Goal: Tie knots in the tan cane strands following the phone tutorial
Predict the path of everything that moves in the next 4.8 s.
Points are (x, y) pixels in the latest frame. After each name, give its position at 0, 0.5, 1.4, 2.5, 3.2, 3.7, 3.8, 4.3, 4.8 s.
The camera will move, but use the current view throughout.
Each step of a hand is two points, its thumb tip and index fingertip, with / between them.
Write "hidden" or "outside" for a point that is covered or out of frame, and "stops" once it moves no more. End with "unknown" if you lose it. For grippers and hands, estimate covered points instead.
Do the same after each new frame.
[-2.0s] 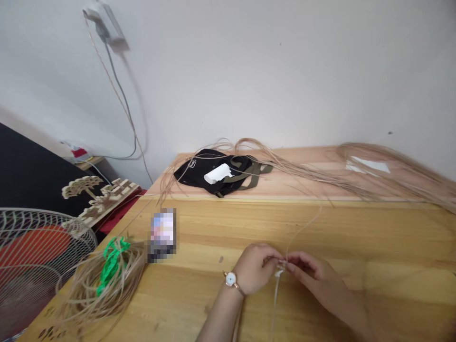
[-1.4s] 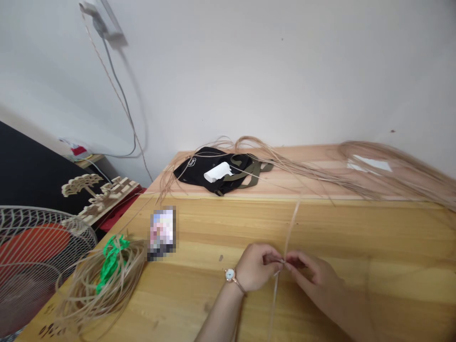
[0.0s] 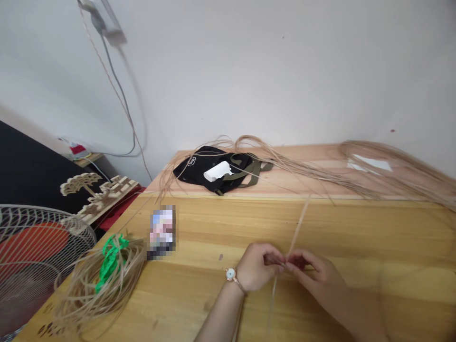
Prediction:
left hand: (284, 269)/(287, 265) (284, 270)/(287, 265) (279, 264)/(283, 260) (284, 270)/(282, 263) (286, 271)/(282, 264) (285, 271)/(283, 263) (285, 271)/(283, 263) (283, 270)/(283, 263) (178, 237)/(167, 226)

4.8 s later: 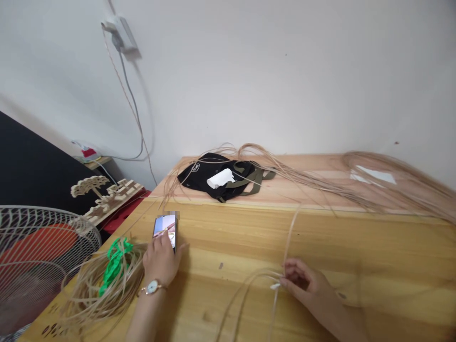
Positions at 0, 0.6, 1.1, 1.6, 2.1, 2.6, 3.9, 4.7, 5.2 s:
knotted tan cane strands with white tape: (281, 277) (289, 282) (304, 281) stops
left hand: (180, 243)/(170, 232) (262, 284)/(268, 271) (309, 286)/(294, 278) (306, 287)/(297, 282) (312, 293)/(303, 283) (308, 291)/(301, 280) (304, 295)/(303, 283) (298, 281)/(301, 286) (293, 283)/(295, 267)
right hand: (283, 278)/(282, 272) (289, 281)/(286, 271) (322, 275)/(316, 262) (308, 290)/(299, 290) (315, 286)/(313, 288) (319, 284)/(314, 281) (312, 276)/(306, 261) (305, 283)/(302, 273) (312, 281)/(308, 284)

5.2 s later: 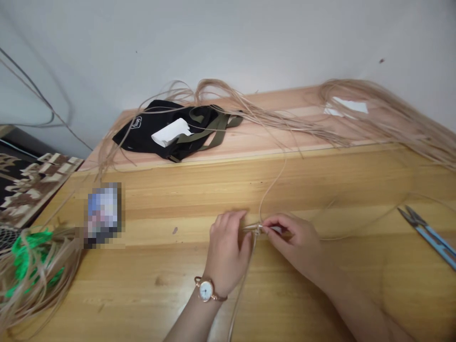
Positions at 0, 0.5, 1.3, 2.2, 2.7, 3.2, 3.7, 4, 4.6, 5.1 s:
left hand: (248, 233)/(252, 217) (253, 239)/(259, 227) (256, 240)/(255, 225) (257, 238)/(252, 229) (256, 237)/(252, 228) (257, 238)/(254, 230) (254, 236)/(251, 228) (256, 238)/(253, 230) (255, 243)/(258, 235) (253, 241)/(259, 238)
right hand: (267, 228)/(263, 230) (268, 232)/(266, 235) (268, 245)/(267, 249) (266, 242)/(260, 243) (267, 239)/(261, 238) (268, 241)/(264, 244) (267, 239)/(257, 237) (266, 239)/(261, 239) (264, 237)/(262, 239) (266, 239)/(265, 244)

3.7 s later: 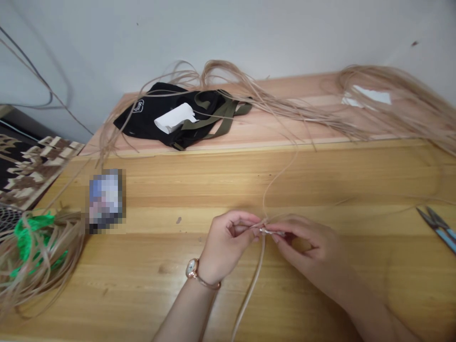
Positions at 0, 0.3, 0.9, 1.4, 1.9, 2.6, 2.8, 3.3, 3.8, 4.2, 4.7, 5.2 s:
left hand: (263, 230)/(260, 222) (265, 233)/(262, 224) (264, 238)/(268, 230) (262, 236)/(269, 233) (259, 237)/(266, 234) (251, 235)/(253, 235) (249, 232)/(251, 232) (255, 235)/(254, 230) (257, 233)/(257, 231) (254, 234)/(256, 226) (251, 237)/(258, 228) (258, 242)/(264, 236)
right hand: (277, 234)/(266, 232) (275, 234)/(270, 234) (273, 233)/(270, 233) (275, 235)/(274, 239) (275, 234)/(272, 237) (277, 235)/(279, 239) (277, 236)/(281, 240) (275, 239)/(272, 234) (276, 233)/(275, 239) (275, 235)/(274, 241) stops

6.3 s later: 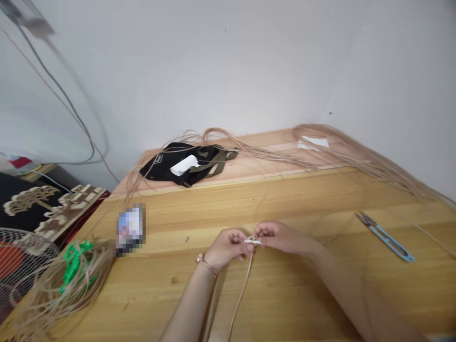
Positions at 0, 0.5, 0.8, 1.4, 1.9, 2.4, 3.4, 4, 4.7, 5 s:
knotted tan cane strands with white tape: (253, 240) (253, 241) (252, 239) (251, 236) (253, 238) (254, 236) (250, 243) (253, 247) stops
left hand: (256, 248)/(249, 246) (252, 248)/(248, 249) (251, 246)/(243, 243) (251, 246)/(242, 240) (254, 247)/(254, 237) (258, 242)/(256, 236) (255, 249)/(253, 237) (258, 255)/(257, 243) (253, 244)/(249, 251) (251, 247)/(244, 250)
right hand: (256, 241)/(255, 243) (261, 247)/(253, 235) (261, 244)/(253, 236) (258, 240)/(253, 233) (259, 241)/(254, 232) (260, 245)/(264, 251) (271, 260)/(271, 272) (254, 239)/(254, 247) (260, 247)/(252, 250) (260, 246)/(249, 248)

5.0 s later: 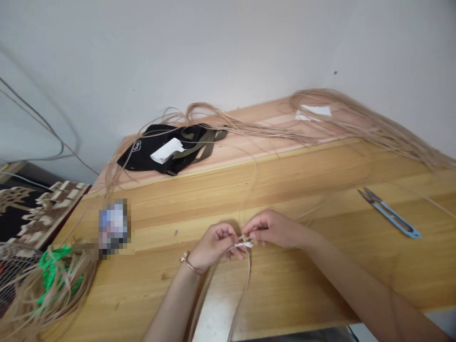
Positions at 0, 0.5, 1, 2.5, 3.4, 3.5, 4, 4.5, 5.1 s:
left hand: (243, 238)/(236, 242) (241, 237)/(237, 239) (248, 232)/(250, 243) (250, 247)/(253, 242) (254, 244)/(252, 238) (253, 243)/(250, 236) (250, 241)/(248, 237) (247, 242)/(248, 237) (248, 238)/(249, 235)
right hand: (253, 236)/(242, 238) (251, 236)/(239, 234) (253, 236)/(242, 238) (243, 228)/(246, 231) (250, 237)/(248, 232) (249, 237)/(248, 231) (252, 241)/(249, 232) (254, 239)/(249, 233) (247, 231)/(250, 232)

